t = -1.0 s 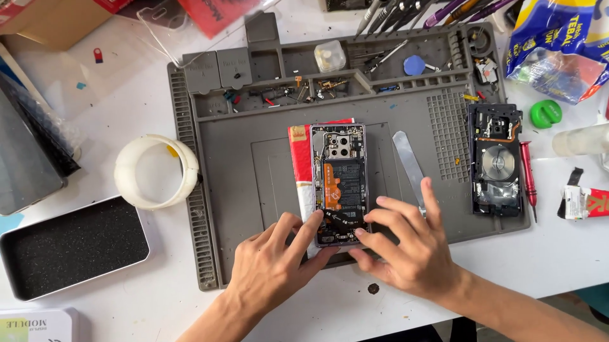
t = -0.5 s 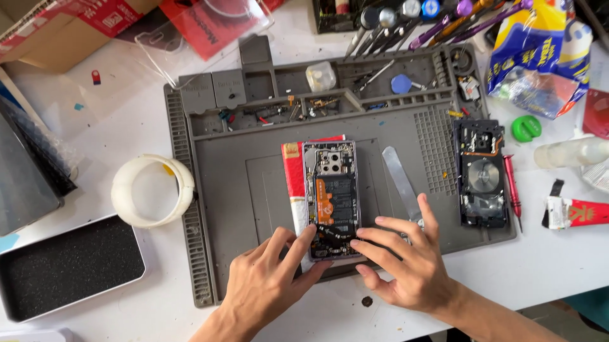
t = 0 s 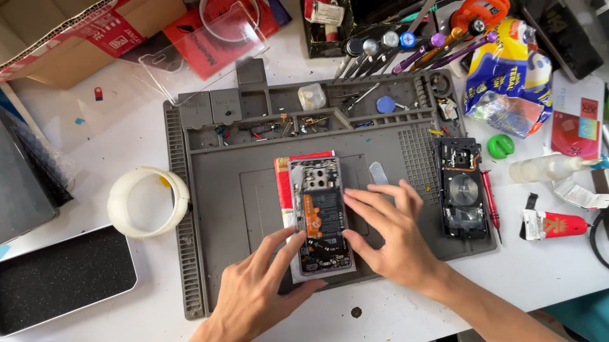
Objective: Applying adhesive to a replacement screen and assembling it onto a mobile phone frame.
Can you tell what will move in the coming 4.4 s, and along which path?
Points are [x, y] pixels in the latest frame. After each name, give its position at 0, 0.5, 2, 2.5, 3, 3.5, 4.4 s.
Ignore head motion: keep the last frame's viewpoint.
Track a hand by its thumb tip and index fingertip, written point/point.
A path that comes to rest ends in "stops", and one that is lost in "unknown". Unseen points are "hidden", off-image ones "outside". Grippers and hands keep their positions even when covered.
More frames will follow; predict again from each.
left hand: [323, 277]/[301, 235] [320, 276]/[297, 234] [324, 284]/[310, 276] [313, 280]/[294, 278] [310, 279]/[309, 261] [306, 281]/[303, 268] [311, 283]/[289, 279]
right hand: [345, 232]/[345, 202] [328, 196]/[323, 178] [354, 263]/[349, 261] [353, 276]/[337, 269] [324, 263]/[316, 263] [316, 268]/[306, 258] [333, 280]/[308, 261]

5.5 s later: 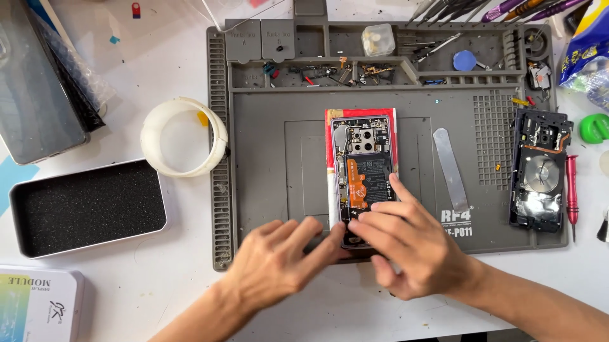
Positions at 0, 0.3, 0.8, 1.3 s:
left hand: [345, 249]/[339, 227] [334, 232]/[329, 225] [333, 232]/[320, 207] [334, 232]/[320, 205]
right hand: [379, 253]/[356, 226] [370, 239]/[353, 225] [357, 233]/[347, 223] [365, 237]/[347, 222]

